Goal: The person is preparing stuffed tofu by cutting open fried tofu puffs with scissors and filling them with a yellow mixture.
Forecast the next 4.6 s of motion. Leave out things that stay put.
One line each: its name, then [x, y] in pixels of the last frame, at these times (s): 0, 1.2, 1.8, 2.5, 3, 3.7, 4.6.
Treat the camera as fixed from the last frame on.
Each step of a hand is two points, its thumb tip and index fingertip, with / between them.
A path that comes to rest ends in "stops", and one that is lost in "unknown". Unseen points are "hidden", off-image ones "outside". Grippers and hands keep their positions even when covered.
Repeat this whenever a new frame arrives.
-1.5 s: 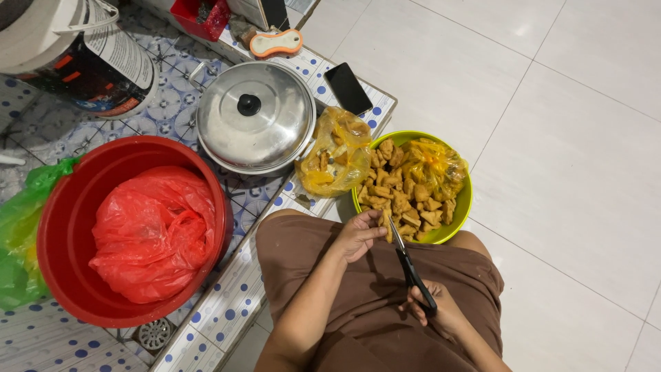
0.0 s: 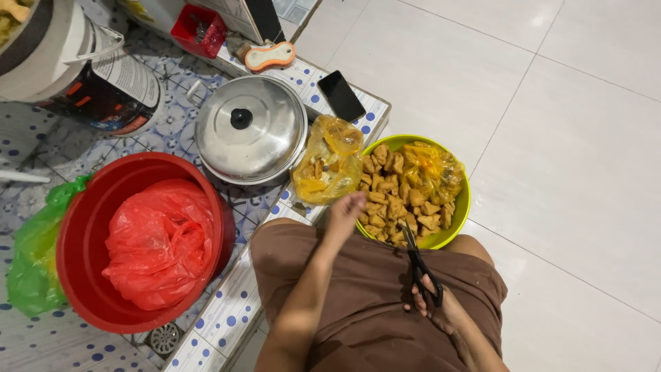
black-handled scissors: [417, 265] [411, 266] [394, 276] [394, 274] [395, 276] [398, 272] [402, 272]
fried tofu puff: hidden [357, 213] [366, 219] [367, 220] [366, 221] [375, 231] [379, 234]
left hand: [361, 203]/[363, 195] [354, 214]/[360, 198] [359, 223]/[360, 208] [362, 228]/[362, 211] [361, 227]/[361, 212] [372, 238]/[372, 221] [374, 240]/[375, 223]
right hand: [428, 272]/[413, 291] [424, 291]/[409, 300] [407, 302]/[399, 312] [406, 299]/[404, 311] [403, 301]/[404, 311] [405, 296]/[406, 309] [408, 291]/[409, 305]

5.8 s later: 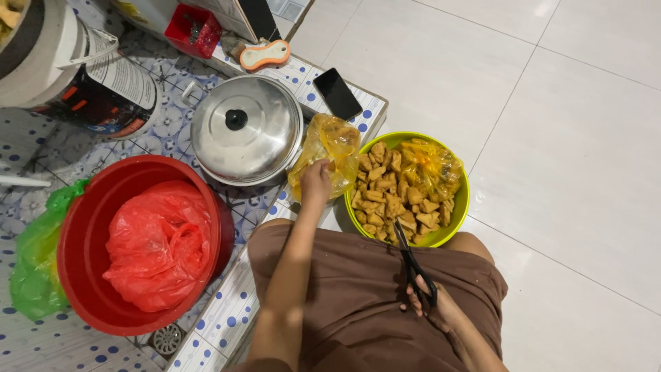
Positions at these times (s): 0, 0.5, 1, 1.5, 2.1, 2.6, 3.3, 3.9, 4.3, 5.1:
black-handled scissors: [410, 262] [410, 259] [410, 260] [407, 269] [392, 282] [389, 282] [393, 278] [396, 277] [397, 272] [399, 267]
fried tofu puff: hidden hidden [329, 174] [345, 206] [357, 220] [360, 223] [365, 225] [373, 234] [377, 234] [369, 225]
left hand: [326, 171]/[328, 163] [338, 172]/[327, 164] [332, 183]/[324, 173] [344, 213]/[349, 201] [349, 223]/[351, 212] [352, 227]/[353, 212] [358, 232]/[361, 215] [368, 241]/[372, 222] [374, 242]/[376, 227] [365, 228]/[365, 220]
right hand: [420, 274]/[409, 292] [422, 273]/[409, 291] [422, 275]/[410, 293] [424, 297]/[407, 305] [408, 314]/[400, 322] [405, 310]/[397, 320] [402, 302]/[406, 315] [407, 301]/[398, 311] [407, 300]/[399, 309] [415, 286]/[401, 302]

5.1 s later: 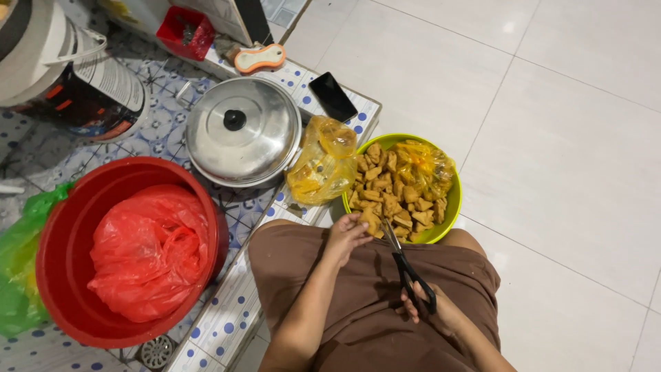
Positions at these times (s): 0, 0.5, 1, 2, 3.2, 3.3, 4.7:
black-handled scissors: [402, 262] [454, 250] [454, 245] [458, 245] [434, 256] [424, 261] [404, 267]
fried tofu puff: [371, 222] [421, 220] hidden hidden hidden hidden hidden
fried tofu puff: hidden hidden hidden hidden [368, 203] [371, 207] [376, 214]
left hand: [367, 225]/[366, 217] [412, 225]/[413, 212] [358, 189]/[361, 181] [315, 173]/[312, 173] [362, 208]/[362, 194] [365, 213]/[367, 199] [370, 223]/[372, 207]
right hand: [418, 280]/[404, 297] [459, 259]/[437, 272] [462, 256]/[439, 268] [465, 253]/[442, 266] [442, 274]/[424, 283] [435, 286]/[416, 293] [411, 289]/[414, 304]

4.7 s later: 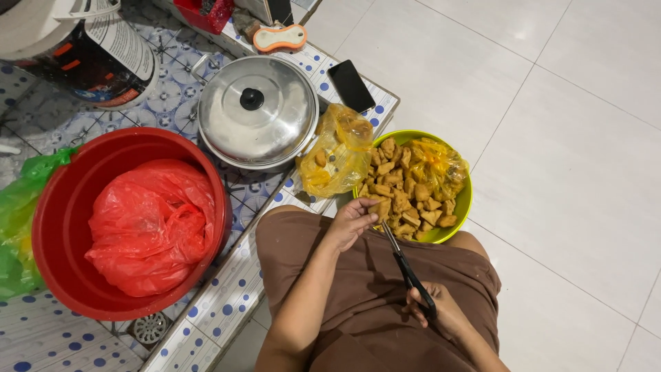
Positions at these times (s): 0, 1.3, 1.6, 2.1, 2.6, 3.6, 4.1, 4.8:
black-handled scissors: [405, 265] [409, 262] [413, 261] [415, 260] [413, 260] [420, 256] [424, 249] [425, 250]
fried tofu puff: [380, 210] [391, 219] [393, 222] [394, 222] [389, 221] hidden hidden hidden
fried tofu puff: [321, 157] [321, 157] [321, 157] [321, 157] [321, 157] [321, 157] [329, 162] [340, 169]
left hand: [374, 219]/[377, 202] [386, 229]/[386, 215] [386, 229]/[389, 213] [388, 228]/[391, 212] [381, 225]/[387, 212] [370, 192]/[374, 183] [324, 166]/[320, 160] [346, 178]/[342, 171]
right hand: [411, 287]/[412, 302] [412, 282]/[411, 295] [421, 280]/[411, 293] [427, 275]/[414, 293] [420, 276]/[416, 293] [432, 268]/[415, 285] [435, 257]/[418, 275] [435, 263]/[417, 280]

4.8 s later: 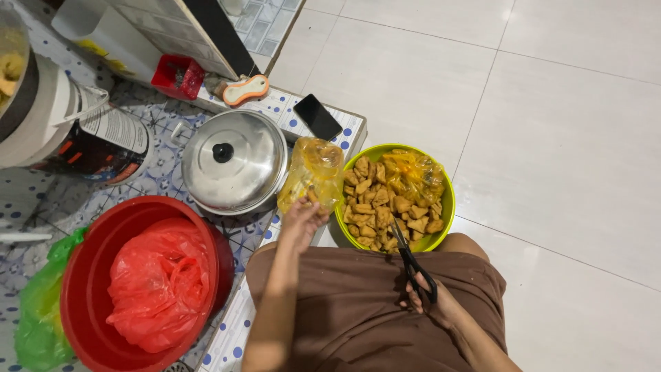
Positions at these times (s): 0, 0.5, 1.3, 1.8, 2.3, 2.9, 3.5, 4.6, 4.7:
black-handled scissors: [409, 258] [388, 278] [380, 285] [382, 284] [382, 284] [382, 281] [384, 281] [416, 268] [417, 267]
fried tofu puff: [311, 197] [350, 235] [350, 232] [352, 233] [352, 233] [362, 246] [362, 245] hidden hidden
left hand: [318, 205]/[316, 198] [345, 242]/[350, 230] [345, 241]/[349, 226] [351, 246]/[354, 231] [351, 246]/[353, 233] [360, 254]/[365, 238] [360, 253]/[364, 238] [341, 235]/[343, 224] [328, 220]/[329, 213]
right hand: [420, 270]/[408, 289] [402, 300]/[396, 314] [397, 304]/[390, 322] [397, 303]/[395, 320] [393, 304]/[393, 320] [393, 302]/[387, 316] [391, 296]/[389, 313] [425, 278]/[412, 294] [425, 276]/[412, 293]

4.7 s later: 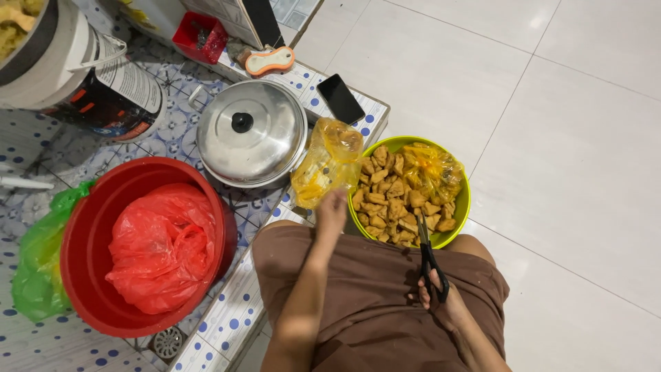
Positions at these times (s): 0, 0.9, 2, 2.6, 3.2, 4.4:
black-handled scissors: [429, 257] [432, 250] [427, 251] [412, 265] [390, 281] [390, 277]
fried tofu puff: hidden hidden [337, 182] [367, 215] [360, 219] [363, 220]
left hand: [345, 200]/[346, 193] [346, 139]/[343, 146] [337, 190]/[335, 180] [358, 225]/[361, 208] [348, 221]/[352, 210] [353, 226]/[356, 212]
right hand: [436, 268]/[420, 282] [442, 260]/[424, 276] [436, 267]/[421, 282] [422, 292]/[412, 301] [401, 309]/[397, 313] [400, 300]/[401, 312]

